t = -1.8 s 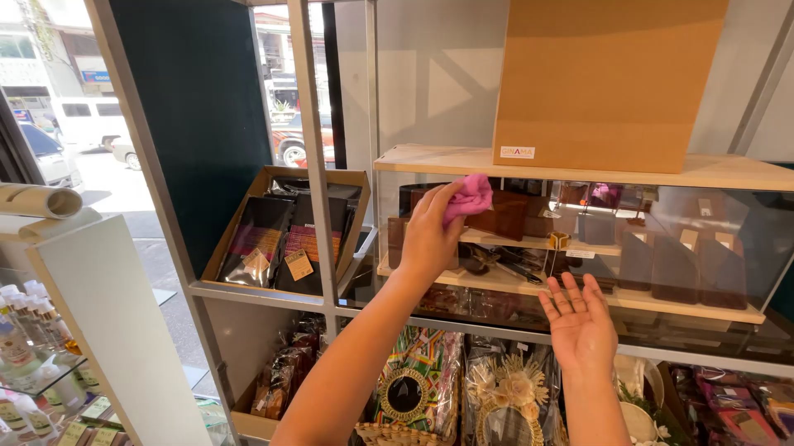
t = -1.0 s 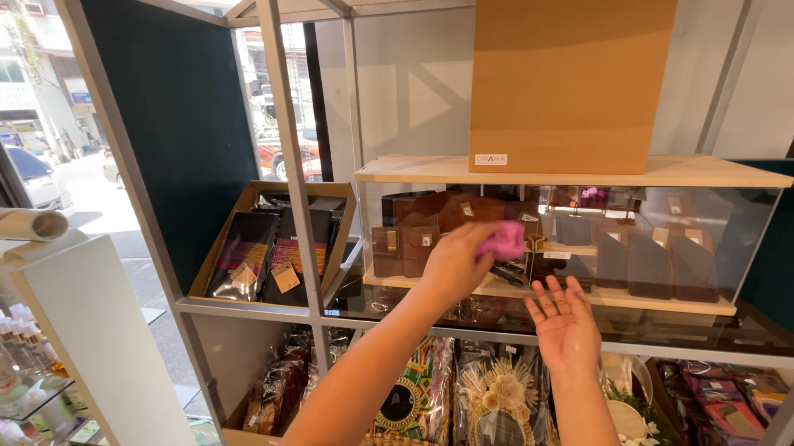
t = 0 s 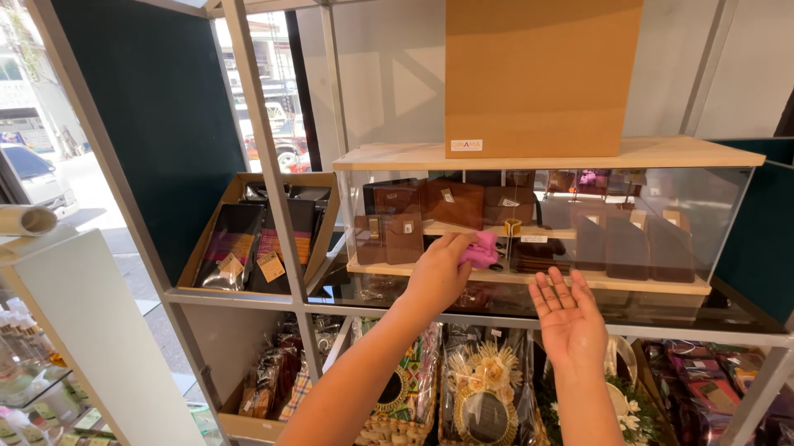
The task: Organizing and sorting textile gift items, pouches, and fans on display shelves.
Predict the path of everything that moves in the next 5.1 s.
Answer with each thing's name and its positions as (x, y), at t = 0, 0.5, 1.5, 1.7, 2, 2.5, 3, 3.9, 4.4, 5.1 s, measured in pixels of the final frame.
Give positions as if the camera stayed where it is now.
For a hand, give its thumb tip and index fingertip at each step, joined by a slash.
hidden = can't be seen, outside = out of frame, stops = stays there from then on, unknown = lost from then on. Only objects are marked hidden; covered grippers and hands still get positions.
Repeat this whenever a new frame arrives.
pink cleaning cloth: (481, 249) (557, 233) (643, 263) (646, 216) (683, 244) (703, 236) (716, 222) (741, 275) (629, 290) (593, 299)
left hand: (468, 264)/(475, 240) (538, 252)/(550, 222) (621, 275)/(636, 253) (629, 243)/(642, 217) (656, 264)/(679, 236) (673, 259)/(692, 231) (691, 248)/(716, 221) (715, 290)/(740, 269) (624, 292)/(635, 280) (573, 308)/(601, 295)
right hand: (578, 287)/(572, 272) (612, 303)/(605, 285) (710, 306)/(696, 289) (713, 307)/(698, 289) (717, 310)/(701, 290) (730, 312)/(711, 293) (745, 316)/(728, 296) (779, 328)/(763, 310) (765, 339)/(752, 318) (696, 336)/(689, 315)

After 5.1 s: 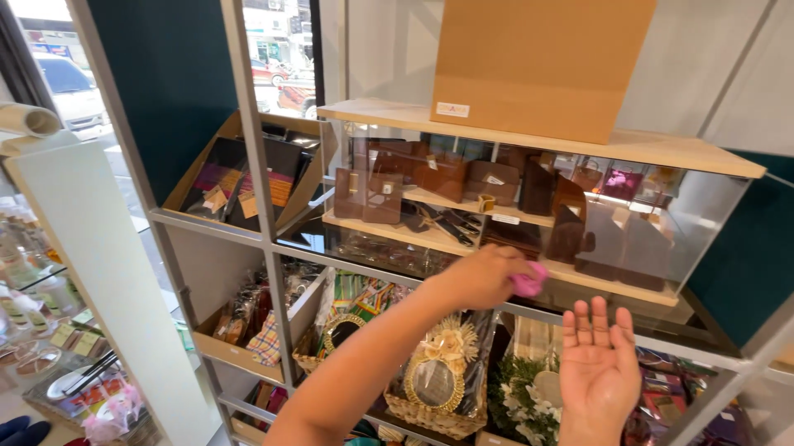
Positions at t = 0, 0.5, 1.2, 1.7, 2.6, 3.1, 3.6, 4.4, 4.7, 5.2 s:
pink cleaning cloth: (530, 279) (354, 224) (335, 232) (332, 226) (330, 225) (322, 283) (281, 401) outside (198, 421) (158, 387)
left hand: (507, 284)/(539, 276) (353, 229)/(355, 221) (326, 224)/(336, 197) (318, 211)/(322, 194) (317, 210)/(325, 196) (309, 286)/(304, 242) (263, 390)/(272, 376) outside/(258, 422) (187, 435)/(194, 395) (152, 371)/(165, 381)
right hand: (620, 331)/(621, 310) (482, 288)/(480, 271) (422, 272)/(420, 256) (435, 267)/(434, 250) (440, 265)/(441, 251) (388, 304)/(388, 286) (288, 390)/(317, 351) (308, 442)/(299, 428) (225, 417)/(225, 407) (239, 393)/(242, 388)

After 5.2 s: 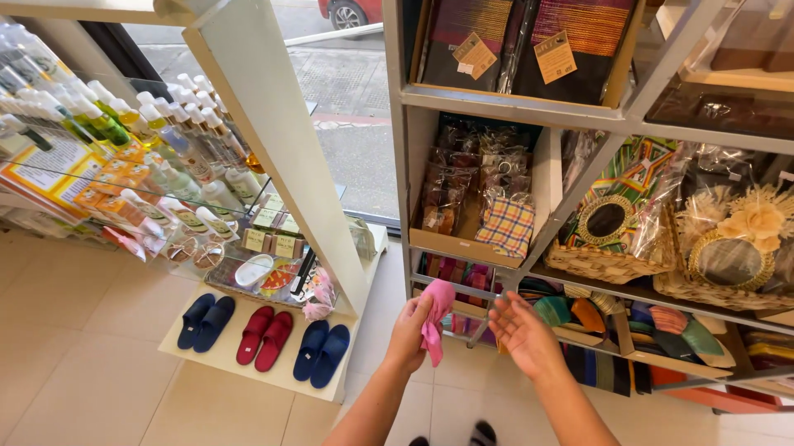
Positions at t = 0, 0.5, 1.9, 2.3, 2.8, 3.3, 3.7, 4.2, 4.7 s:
pink cleaning cloth: (435, 310) (452, 266) (446, 219) (441, 230) (439, 241) (488, 249) (516, 268) (546, 285) (592, 308)
plaid fabric pouch: (506, 225) (506, 225) (464, 241) (463, 274) (483, 288) (502, 299) (524, 313) (565, 314) (602, 330)
left hand: (425, 296)/(433, 300) (451, 274)/(452, 257) (450, 231)/(440, 209) (441, 233)/(439, 219) (438, 253)/(433, 227) (490, 263)/(484, 232) (515, 282)/(509, 252) (544, 301)/(536, 272) (584, 323)/(585, 293)
right hand: (517, 303)/(509, 295) (519, 260)/(511, 263) (481, 255)/(494, 236) (460, 267)/(467, 254) (481, 286)/(484, 268) (509, 292)/(510, 278) (531, 311)/(529, 289) (576, 313)/(578, 294) (614, 330)/(620, 312)

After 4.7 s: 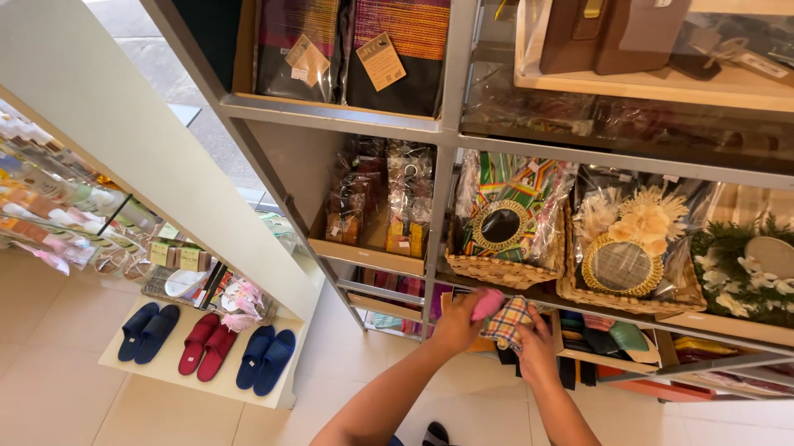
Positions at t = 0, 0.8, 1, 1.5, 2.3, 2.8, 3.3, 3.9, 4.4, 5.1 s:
pink cleaning cloth: (488, 305) (462, 319) (464, 314) (521, 310) (562, 291) (560, 305) (678, 341) (621, 332) (641, 336) (752, 352)
plaid fabric pouch: (507, 323) (494, 354) (505, 353) (559, 349) (575, 362) (604, 353) (644, 369) (639, 372) (676, 382) (771, 394)
left hand: (479, 320)/(481, 290) (461, 327)/(455, 301) (465, 320)/(456, 296) (523, 325)/(510, 299) (565, 298)/(549, 274) (560, 320)/(545, 294) (678, 363)/(682, 331) (616, 345)/(614, 317) (636, 341)/(629, 318) (755, 361)/(733, 337)
right hand: (518, 324)/(527, 305) (510, 356)/(513, 336) (524, 354)/(527, 336) (572, 352)/(575, 330) (589, 362)/(583, 339) (624, 355)/(618, 333) (655, 365)/(653, 342) (659, 378)/(657, 354) (703, 386)/(695, 365) (792, 396)/(785, 376)

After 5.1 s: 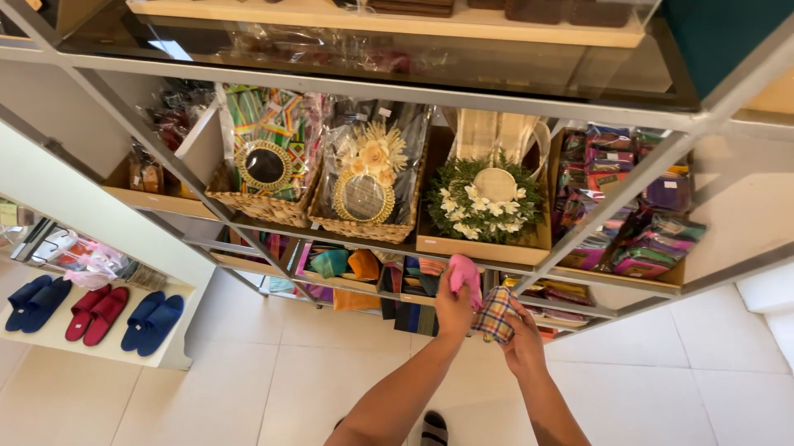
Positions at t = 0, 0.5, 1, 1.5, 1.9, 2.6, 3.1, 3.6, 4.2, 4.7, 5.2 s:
pink cleaning cloth: (465, 276) (510, 276) (381, 284) (339, 318) (271, 344) (220, 330) (205, 290) (141, 252) (114, 235) (131, 224) (111, 195)
plaid fabric pouch: (496, 315) (504, 321) (437, 324) (348, 349) (269, 375) (258, 324) (250, 276) (189, 247) (163, 273) (153, 257) (142, 236)
left hand: (464, 283)/(454, 265) (503, 288)/(507, 267) (379, 299)/(370, 277) (338, 345)/(334, 318) (235, 346)/(236, 340) (214, 319)/(214, 313) (195, 278)/(197, 283) (134, 241)/(134, 240) (108, 227)/(118, 225) (102, 208)/(117, 206) (88, 208)/(81, 186)
right hand: (509, 314)/(510, 299) (518, 321)/(520, 306) (448, 324)/(441, 307) (346, 310)/(337, 315) (266, 336)/(273, 339) (250, 326)/(252, 317) (251, 276)/(246, 268) (193, 243)/(196, 215) (152, 231)/(168, 235) (136, 221)/(149, 222) (128, 199)/(136, 199)

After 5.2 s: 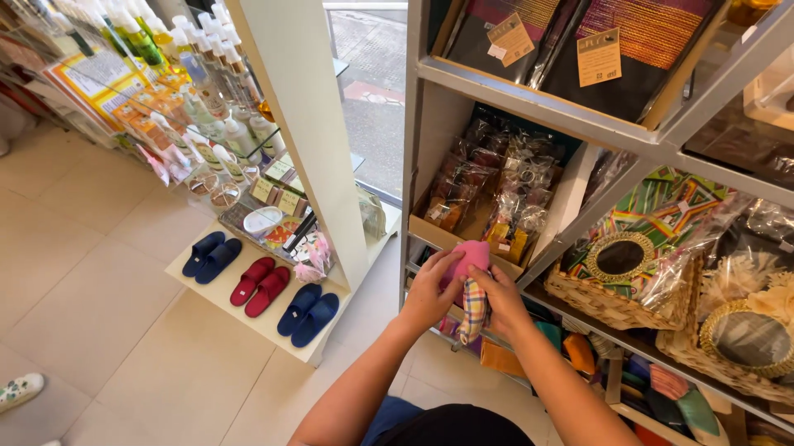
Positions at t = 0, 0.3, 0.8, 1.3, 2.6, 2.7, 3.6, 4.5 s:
pink cleaning cloth: (468, 261) (448, 229) (421, 204) (422, 204) (436, 216) stops
plaid fabric pouch: (473, 310) (454, 277) (423, 260) (417, 261) (547, 432) (541, 430) (491, 389) (483, 385)
green woven shell-shaped pouch: (550, 334) (550, 334) (550, 334) (550, 334) (550, 334) (550, 334) (550, 334) (533, 386)
left hand: (462, 278)/(461, 252) (437, 244)/(441, 217) (414, 216)/(416, 193) (403, 219)/(410, 203) (549, 438)/(544, 414) (545, 428)/(540, 430) (498, 392)/(495, 391) (496, 392)/(488, 389)
right hand: (474, 267)/(468, 262) (454, 238)/(450, 238) (426, 222)/(434, 211) (423, 225)/(433, 215) (582, 418)/(559, 407) (581, 421)/(556, 409) (537, 352)/(527, 357) (524, 408)/(527, 398)

